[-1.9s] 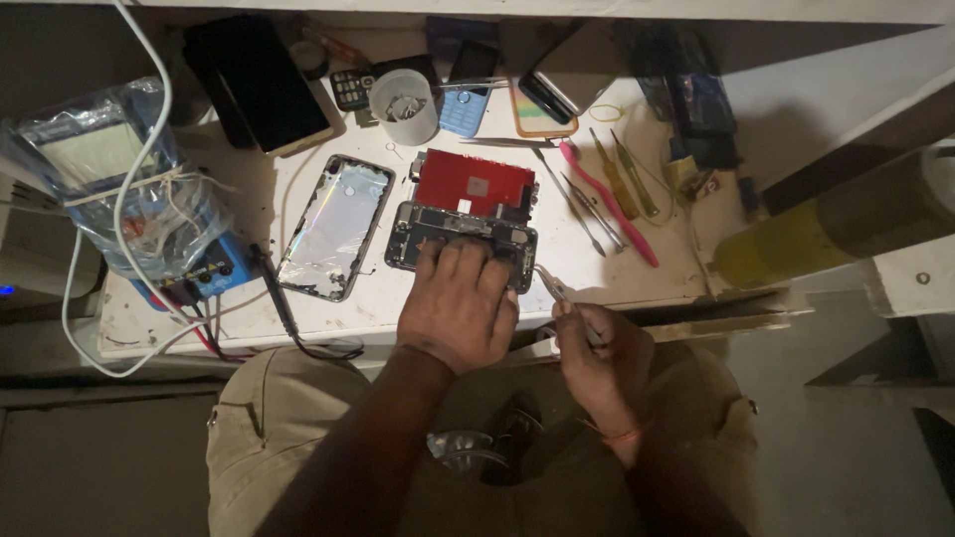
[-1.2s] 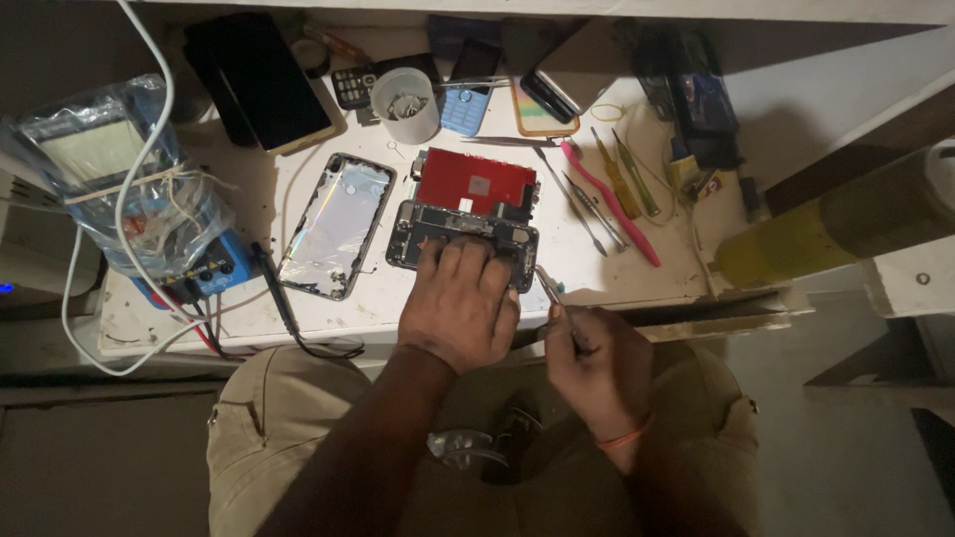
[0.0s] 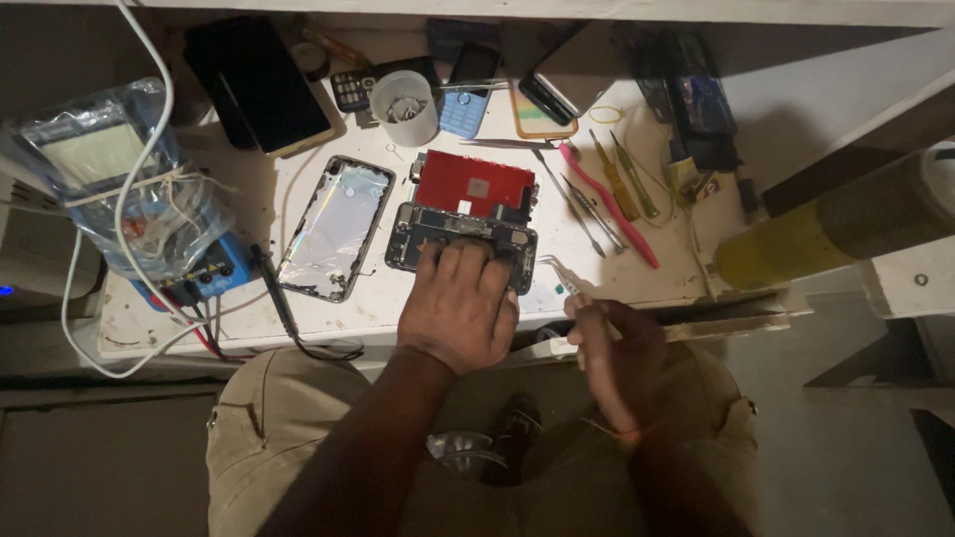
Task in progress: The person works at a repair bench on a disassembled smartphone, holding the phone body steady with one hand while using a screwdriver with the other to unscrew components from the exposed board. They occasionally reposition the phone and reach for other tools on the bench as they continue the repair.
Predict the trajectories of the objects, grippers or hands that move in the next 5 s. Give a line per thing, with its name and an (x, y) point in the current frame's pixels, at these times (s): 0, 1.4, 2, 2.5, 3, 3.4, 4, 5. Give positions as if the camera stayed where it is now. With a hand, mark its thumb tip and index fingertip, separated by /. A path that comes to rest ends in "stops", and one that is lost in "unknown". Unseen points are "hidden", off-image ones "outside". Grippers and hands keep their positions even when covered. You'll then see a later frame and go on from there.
curved metal tweezers: (583, 295) (599, 285) (604, 287) (647, 274) (645, 270) (635, 275) (615, 283) (574, 293)
left hand: (507, 300)/(496, 269) (453, 255)/(443, 221) (436, 274)/(431, 231) (452, 287)/(429, 260) (452, 289)/(433, 259) (447, 290)/(423, 268) (450, 289)/(422, 266) (444, 281)/(429, 263)
right hand: (585, 309)/(573, 311) (605, 298)/(586, 299) (610, 301)/(615, 292) (677, 282)/(655, 281) (682, 279)/(666, 281) (636, 285)/(639, 276) (618, 295)/(628, 287) (576, 302)/(578, 287)

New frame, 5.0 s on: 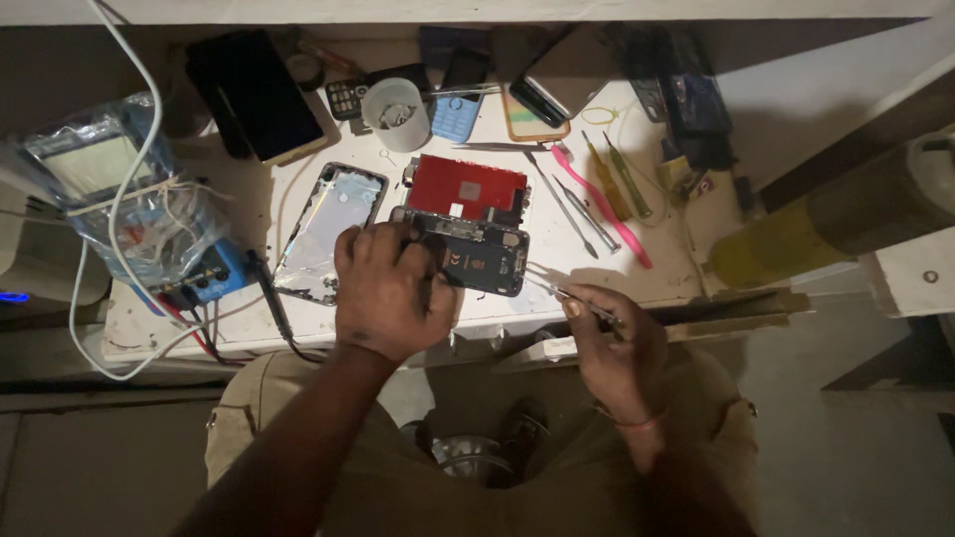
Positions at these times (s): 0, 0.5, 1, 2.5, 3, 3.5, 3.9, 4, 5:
curved metal tweezers: (570, 294) (570, 291) (579, 283) (573, 263) stops
left hand: (440, 284)/(425, 266) (441, 283)/(420, 271) (441, 283)/(424, 264) (441, 282)/(424, 260) (452, 298)/(439, 277) (449, 295)/(436, 274) (451, 296)/(439, 273) (452, 298)/(438, 277) (456, 299)/(445, 272)
right hand: (572, 304)/(575, 288) (573, 303)/(578, 286) (581, 298)/(587, 285) (591, 276)/(605, 255) (601, 275)/(612, 253) (600, 275)/(610, 252) (605, 278)/(614, 254) (606, 278)/(616, 257) (604, 285)/(619, 267)

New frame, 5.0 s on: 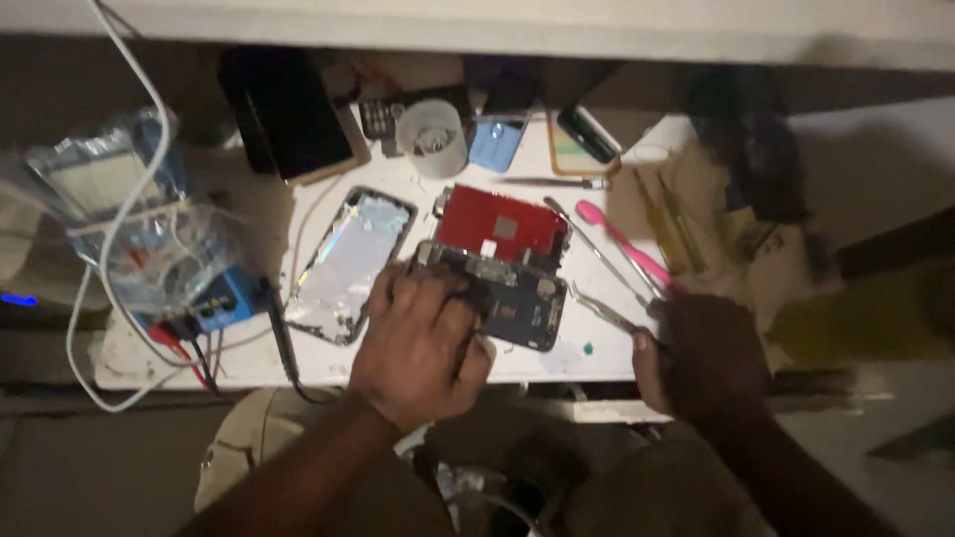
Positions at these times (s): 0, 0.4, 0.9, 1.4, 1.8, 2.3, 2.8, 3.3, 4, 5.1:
left hand: (478, 343)/(469, 312) (474, 344)/(464, 319) (477, 344)/(464, 315) (494, 355)/(507, 299) (496, 355)/(503, 295) (494, 343)/(497, 277) (496, 343)/(498, 281) (491, 343)/(492, 287) (486, 340)/(490, 285) (495, 335)/(491, 285)

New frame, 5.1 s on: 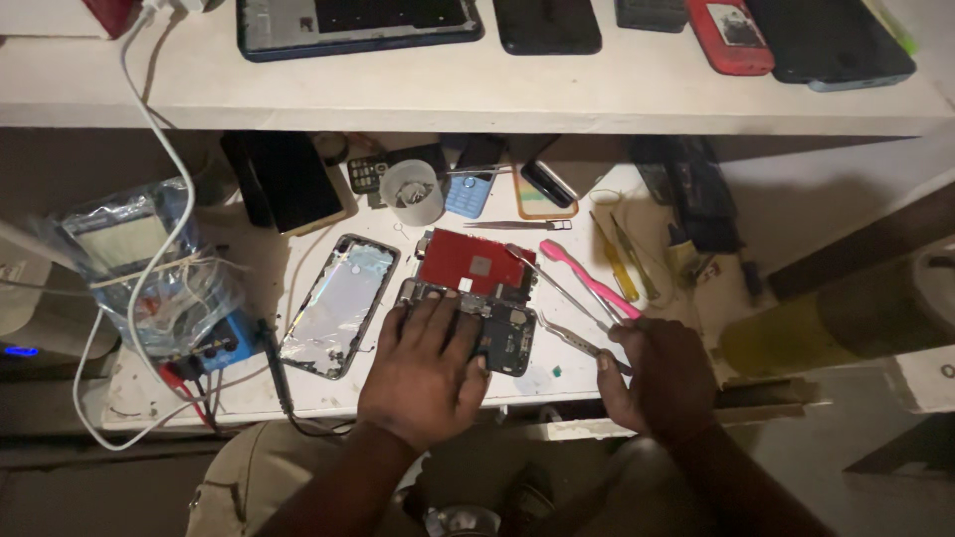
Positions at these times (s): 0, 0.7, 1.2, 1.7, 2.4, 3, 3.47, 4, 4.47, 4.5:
silver precision screwdriver: (606, 306) (606, 306) (618, 303) (631, 288) (639, 288) (601, 282) (603, 287) (587, 312) stops
right hand: (606, 357)/(617, 334) (615, 320)/(615, 318) (616, 302)/(622, 306) (660, 285)/(671, 280) (626, 292)/(684, 239) (586, 292)/(639, 230) (590, 292)/(645, 235) (574, 320)/(634, 260) stops

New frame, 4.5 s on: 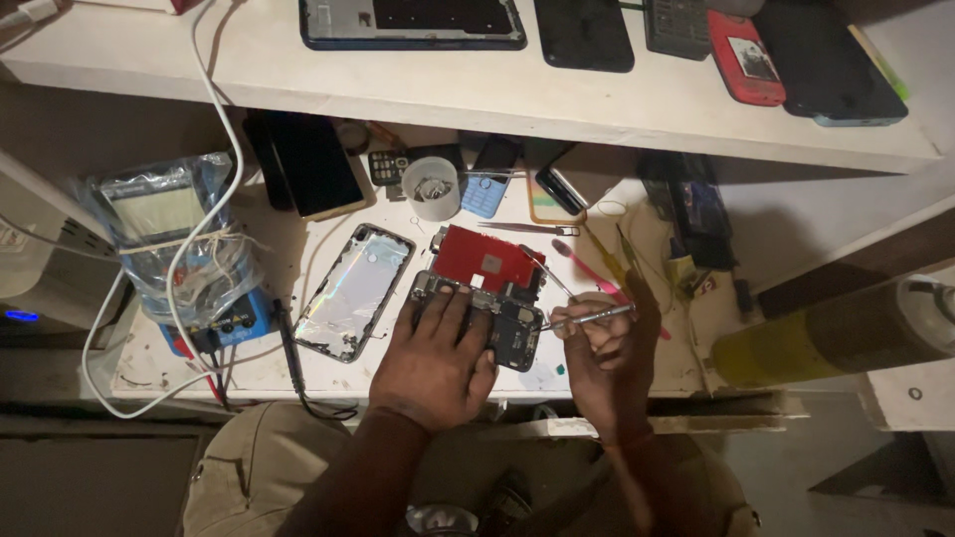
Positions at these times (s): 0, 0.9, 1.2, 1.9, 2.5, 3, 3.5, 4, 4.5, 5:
silver precision screwdriver: (591, 316) (589, 318) (590, 319) (573, 315) (560, 317) (558, 312) (554, 317) (562, 309) (555, 309) (553, 308)
right hand: (573, 324)/(631, 274) (573, 327)/(626, 276) (574, 328)/(627, 279) (563, 326)/(595, 275) (549, 334)/(571, 276) (542, 325)/(574, 270) (550, 335)/(566, 273) (556, 323)/(568, 276) (551, 322)/(563, 274) (549, 317)/(552, 278)

